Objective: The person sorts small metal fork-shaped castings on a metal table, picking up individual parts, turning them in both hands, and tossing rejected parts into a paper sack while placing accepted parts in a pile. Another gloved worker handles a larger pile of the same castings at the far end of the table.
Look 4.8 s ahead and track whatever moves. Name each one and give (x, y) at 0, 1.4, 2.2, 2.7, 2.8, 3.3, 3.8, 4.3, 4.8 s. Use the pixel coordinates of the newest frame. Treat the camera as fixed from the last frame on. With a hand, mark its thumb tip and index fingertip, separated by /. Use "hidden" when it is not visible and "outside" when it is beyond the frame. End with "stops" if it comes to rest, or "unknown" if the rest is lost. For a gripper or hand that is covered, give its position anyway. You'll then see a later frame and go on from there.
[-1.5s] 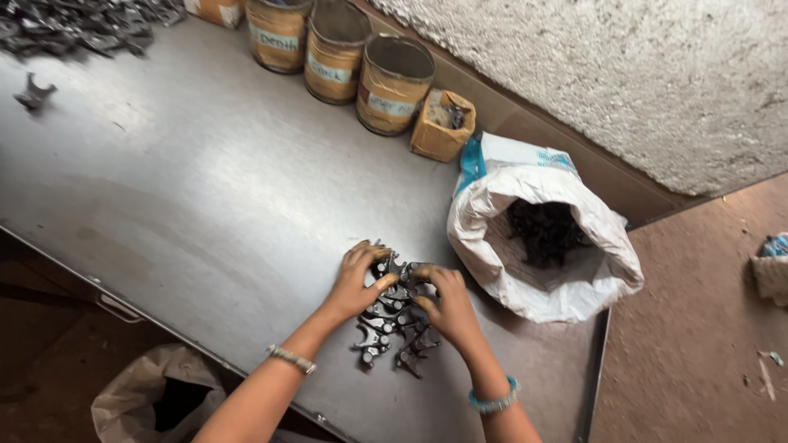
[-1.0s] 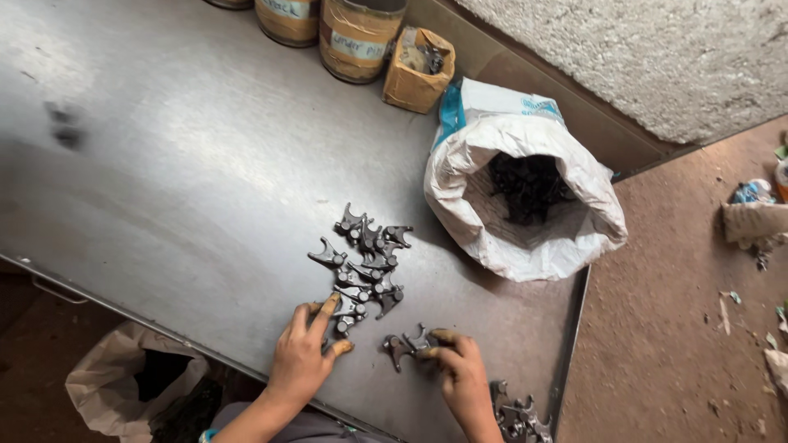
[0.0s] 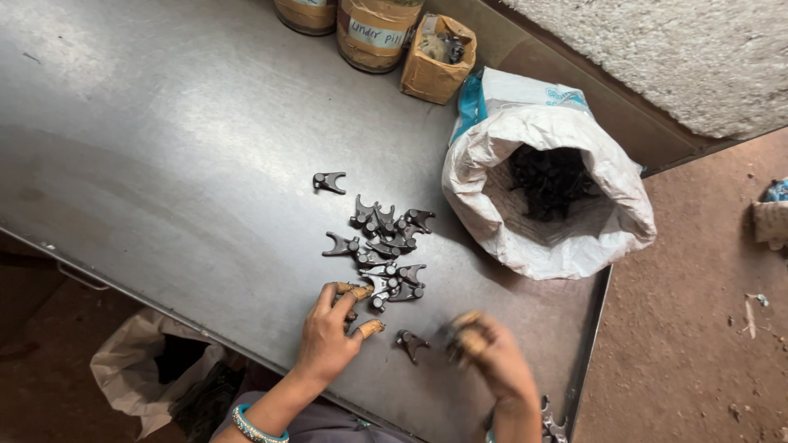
metal fork casting: (408, 293) (408, 293) (439, 338) (437, 336) (499, 274) hidden hidden hidden hidden
metal fork casting: (410, 273) (410, 273) (410, 273) (410, 273) (410, 273) (419, 322) (417, 329) hidden hidden
metal fork casting: hidden hidden hidden (384, 298) (384, 298) (384, 298) (384, 298) (382, 301) (399, 312)
metal fork casting: hidden hidden (383, 283) (383, 283) (383, 283) (383, 283) (383, 283) (383, 283) (402, 297)
left hand: (378, 326)/(363, 292) (386, 317)/(379, 303) (411, 332)/(407, 302) (406, 345)/(399, 328) (402, 341)/(390, 322) (392, 325)/(385, 302) (398, 335)/(395, 324) (373, 314)/(366, 304) (361, 309)/(355, 295)
right hand: (472, 332)/(469, 316) (478, 285)/(481, 272) (453, 341)/(446, 323) (452, 321)/(451, 319) (496, 290)/(497, 282) (418, 330)/(429, 309) (431, 337)/(435, 310) (492, 270)/(495, 254) (410, 322)/(415, 300)

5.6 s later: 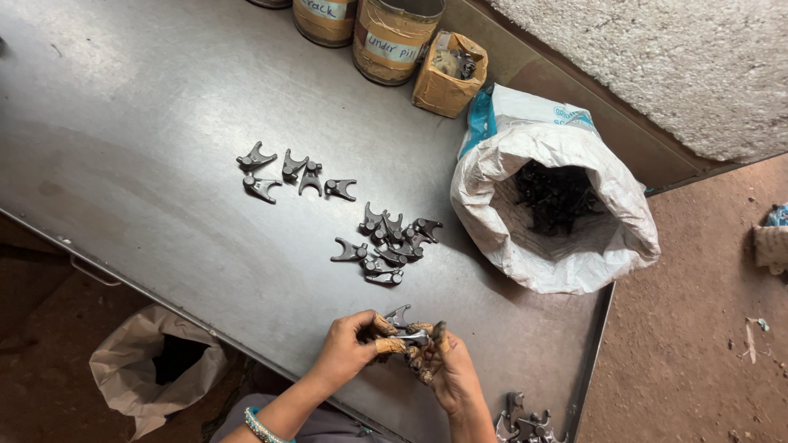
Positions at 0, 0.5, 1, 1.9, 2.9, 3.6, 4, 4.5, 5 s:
metal fork casting: (398, 316) (398, 319) (418, 331) hidden hidden hidden hidden hidden hidden
metal fork casting: (350, 251) (350, 251) (350, 251) (352, 250) (443, 331) hidden hidden hidden hidden
metal fork casting: (384, 278) (384, 278) (384, 278) (384, 278) (387, 307) (417, 312) (420, 333) (407, 339) hidden
metal fork casting: hidden hidden (376, 263) (376, 263) (376, 263) (401, 314) (401, 313) stops
left hand: (395, 341)/(392, 332) (365, 303)/(363, 293) (393, 341)/(394, 313) (363, 288)/(355, 243) (382, 334)/(385, 303) (387, 330)/(382, 303) (402, 334)/(400, 325) (391, 325)/(392, 322) (369, 301)/(371, 296)
right hand: (433, 331)/(421, 332) (399, 337)/(398, 303) (432, 342)/(442, 309) (426, 284)/(435, 263) (455, 318)/(450, 313) (435, 317)/(433, 304) (439, 330)/(428, 323) (427, 327)/(417, 331) (403, 332)/(410, 295)

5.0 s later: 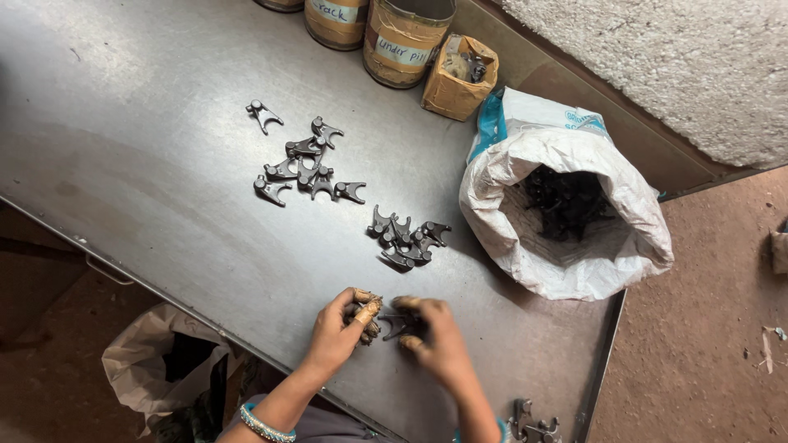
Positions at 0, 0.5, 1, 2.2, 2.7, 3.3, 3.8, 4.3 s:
metal fork casting: (400, 325) (402, 338) (250, 348) hidden hidden hidden hidden hidden
metal fork casting: (396, 260) (396, 260) (393, 261) (474, 305) hidden hidden hidden hidden
metal fork casting: hidden hidden hidden (415, 256) (417, 282) (427, 330) (272, 354) hidden
metal fork casting: hidden hidden hidden (382, 222) (388, 220) (401, 283) stops
left hand: (373, 308)/(374, 302) (389, 322)/(394, 316) (242, 335)/(245, 330) (297, 269)/(274, 246) (390, 275)/(409, 222) (405, 334)/(408, 292) (278, 350)/(269, 345) (132, 361)/(117, 363)
right hand: (406, 339)/(414, 302) (412, 347)/(421, 318) (396, 288)/(407, 262) (491, 288)/(485, 285) (411, 292)/(423, 277) (446, 334)/(443, 325) (404, 339)/(422, 318) (409, 339)/(425, 327)

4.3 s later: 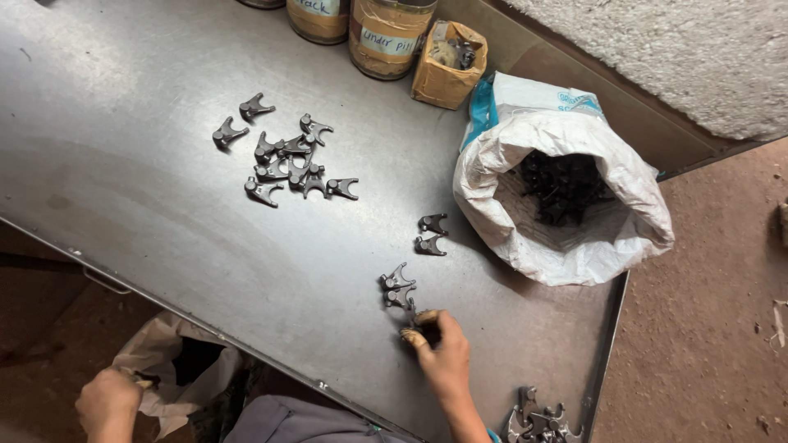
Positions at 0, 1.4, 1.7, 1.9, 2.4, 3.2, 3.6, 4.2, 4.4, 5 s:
metal fork casting: (398, 297) (391, 306) (396, 343) (410, 336) (427, 332) (610, 415) outside hidden hidden hidden
metal fork casting: (395, 279) (392, 275) (395, 279) (410, 286) (411, 287) (411, 287) (411, 287) (411, 287) (411, 287) (435, 302)
bunch of metal fork castings: (299, 171) (299, 171) (299, 171) (299, 171) (299, 171) hidden hidden (347, 209) (375, 225) (395, 229)
left hand: (139, 368)/(124, 371) (360, 286)/(378, 264) (375, 295)/(385, 276) (390, 299)/(393, 282) (403, 338)/(402, 322) unknown
right hand: (408, 333)/(423, 320) (394, 325)/(394, 303) (393, 359)/(399, 330) (407, 346)/(418, 321) (441, 338)/(447, 312) (609, 416)/(614, 418) outside outside (669, 420)/(669, 415) (423, 308)/(440, 292)

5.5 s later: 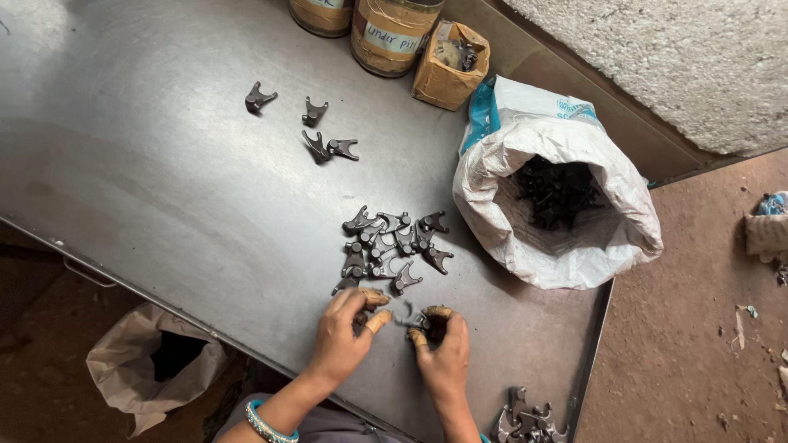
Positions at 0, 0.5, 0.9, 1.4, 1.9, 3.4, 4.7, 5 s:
metal fork casting: (416, 320) (407, 334) (337, 344) (133, 393) hidden hidden hidden hidden
metal fork casting: (404, 278) (404, 278) (404, 278) (394, 327) (414, 337) hidden hidden hidden
metal fork casting: (383, 268) (383, 268) (383, 268) (383, 268) (383, 268) (429, 314) hidden hidden
metal fork casting: hidden (348, 289) (348, 289) (348, 289) (348, 289) (356, 281) (421, 335) (416, 337)
metal fork casting: hidden (355, 263) (355, 263) (355, 263) (355, 263) (362, 260) (402, 314) (402, 314)
left hand: (384, 316)/(379, 301) (386, 322)/(388, 313) (341, 333)/(335, 328) (134, 375)/(117, 365) (83, 317)/(70, 333) (374, 304)/(362, 235) (411, 347)/(408, 338) (405, 347)/(402, 338)
right hand: (413, 333)/(435, 315) (413, 347)/(437, 326) (400, 323)/(415, 296) (387, 338)/(410, 319) (420, 349)/(430, 328) (424, 314)/(430, 296) (442, 343)/(436, 326) (434, 346)/(433, 329)

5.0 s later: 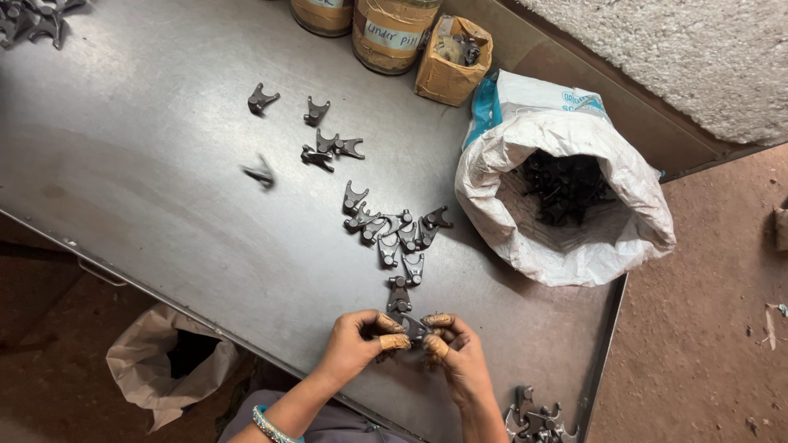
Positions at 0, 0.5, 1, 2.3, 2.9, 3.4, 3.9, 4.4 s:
metal fork casting: (415, 330) (417, 330) (424, 348) outside hidden hidden hidden hidden
metal fork casting: (399, 295) (399, 295) (399, 295) (399, 295) (399, 295) (399, 295) (454, 311) (464, 337)
bunch of metal fork castings: (389, 234) (389, 234) (389, 234) (389, 234) (407, 241) (426, 248) (414, 237) (414, 237)
left hand: (401, 339)/(398, 330) (403, 334)/(395, 314) (411, 349)/(420, 342) unknown
right hand: (430, 338)/(431, 321) (423, 345)/(433, 324) (421, 358)/(431, 341) outside (575, 439)/outside (525, 335)/(533, 314) (455, 333)/(470, 312) (494, 342)/(487, 318)

